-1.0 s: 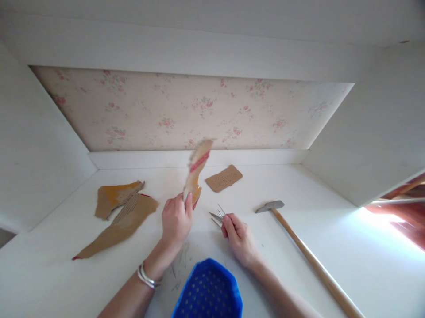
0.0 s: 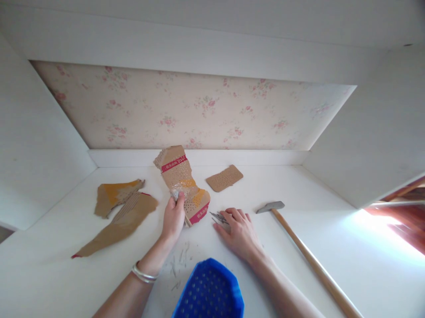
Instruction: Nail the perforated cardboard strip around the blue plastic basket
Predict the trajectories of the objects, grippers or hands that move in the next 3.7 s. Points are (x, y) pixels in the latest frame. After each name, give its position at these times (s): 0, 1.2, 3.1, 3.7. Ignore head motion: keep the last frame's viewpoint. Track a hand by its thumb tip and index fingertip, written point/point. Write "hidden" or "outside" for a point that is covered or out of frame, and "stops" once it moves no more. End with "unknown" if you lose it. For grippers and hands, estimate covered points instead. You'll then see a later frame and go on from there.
left hand: (183, 194)/(184, 194) (183, 194)/(179, 190) (172, 191)/(169, 190) (187, 197)/(183, 193)
right hand: (217, 223)/(219, 214) (227, 216)/(221, 217) (223, 217)/(218, 217) (207, 202)/(206, 206)

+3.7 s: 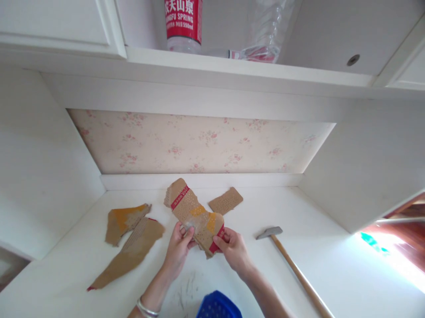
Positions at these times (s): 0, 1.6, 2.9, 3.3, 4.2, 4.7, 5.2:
perforated cardboard strip with red bands: (194, 216) outside outside outside outside outside (171, 309)
blue plastic basket: (218, 308) hidden outside outside outside stops
single metal nail: hidden hidden hidden hidden (231, 242) (245, 257) (237, 288)
left hand: (194, 227)/(189, 221) outside outside/(232, 317) outside/(232, 313) outside/(232, 312) outside/(233, 314) outside/(233, 309)
right hand: (212, 234)/(211, 235) (228, 277)/(221, 291) (229, 266)/(219, 264) (228, 268)/(218, 268) (236, 242)/(232, 247) (255, 267)/(247, 268) (242, 296)/(235, 295)

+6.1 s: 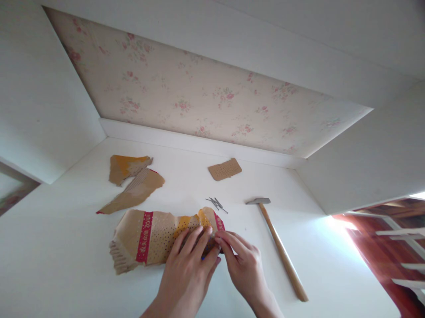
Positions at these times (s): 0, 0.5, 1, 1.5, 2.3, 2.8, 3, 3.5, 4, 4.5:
left hand: (218, 256)/(221, 244) (211, 241)/(217, 229) (214, 241)/(221, 229) (221, 240)/(224, 232) (219, 245)/(226, 234) (220, 247)/(224, 241) (219, 248)/(223, 243) (214, 240)/(218, 239) stops
right hand: (222, 240)/(212, 237) (220, 239)/(222, 218) (220, 239)/(220, 229) (223, 239)/(221, 231) (222, 248)/(221, 232) (265, 230)/(274, 223) (273, 231)/(270, 229) (251, 246)/(245, 241) (231, 244)/(223, 242) (231, 244)/(222, 242)

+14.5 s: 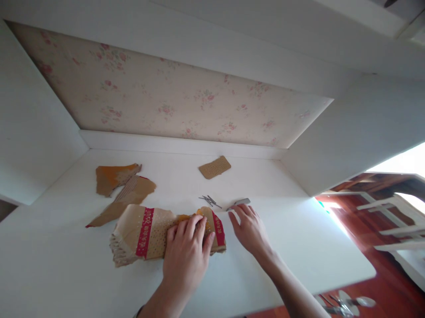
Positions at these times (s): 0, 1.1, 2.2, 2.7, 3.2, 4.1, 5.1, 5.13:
left hand: (208, 233)/(207, 220) (207, 237)/(203, 215) (195, 225)/(205, 214) (202, 227)/(206, 217) (202, 228)/(205, 218) (209, 221)/(210, 210) (210, 214)/(212, 215) (210, 213)/(212, 215)
right hand: (232, 213)/(231, 209) (223, 211)/(221, 209) (210, 210)/(204, 218) (210, 211)/(206, 222) (209, 212)/(205, 222) (213, 219)/(205, 222) (242, 219)/(237, 223) (244, 221)/(240, 224)

